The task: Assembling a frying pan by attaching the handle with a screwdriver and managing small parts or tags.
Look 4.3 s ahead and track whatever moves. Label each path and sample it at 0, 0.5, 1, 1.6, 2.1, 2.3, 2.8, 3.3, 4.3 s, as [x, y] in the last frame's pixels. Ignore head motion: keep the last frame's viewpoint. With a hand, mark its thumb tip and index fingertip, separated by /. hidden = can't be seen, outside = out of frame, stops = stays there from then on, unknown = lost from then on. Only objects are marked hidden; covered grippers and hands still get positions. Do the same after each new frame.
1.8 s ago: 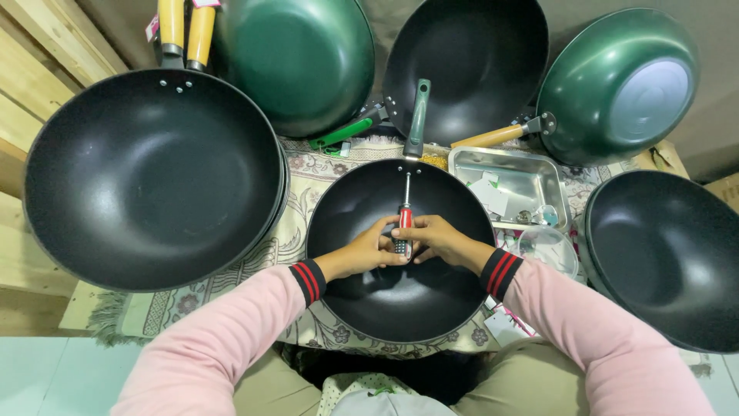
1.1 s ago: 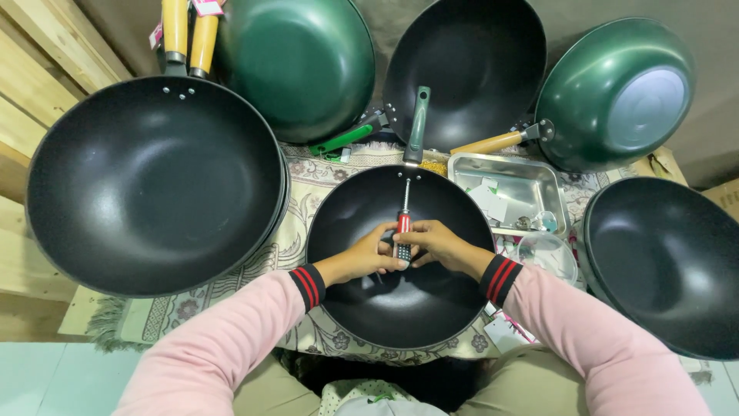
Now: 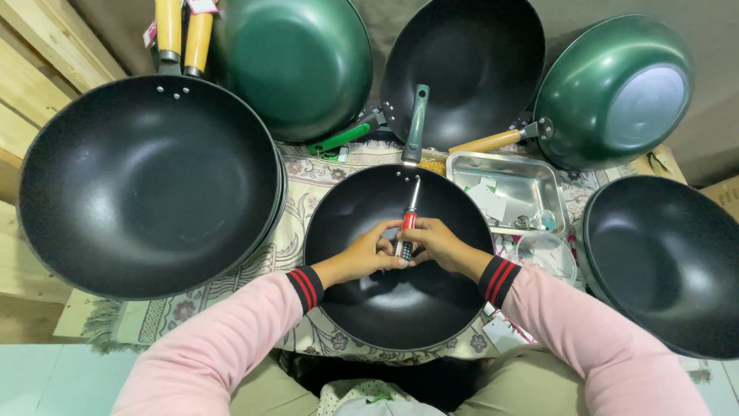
left hand: [406, 265]/[404, 224] [405, 264]/[403, 224] [405, 266]/[402, 226] [415, 265]/[412, 230] [419, 268]/[409, 234] [424, 271]/[415, 234] [430, 270]/[419, 234] [427, 265]/[415, 231] [429, 267]/[410, 229]
right hand: [394, 237]/[394, 236] [396, 232]/[396, 235] [395, 250]/[402, 244] [401, 251]/[403, 232] [401, 254]/[405, 248] [402, 256]/[411, 249] [406, 252]/[412, 244] [413, 251]/[415, 232] [402, 242]/[416, 244]

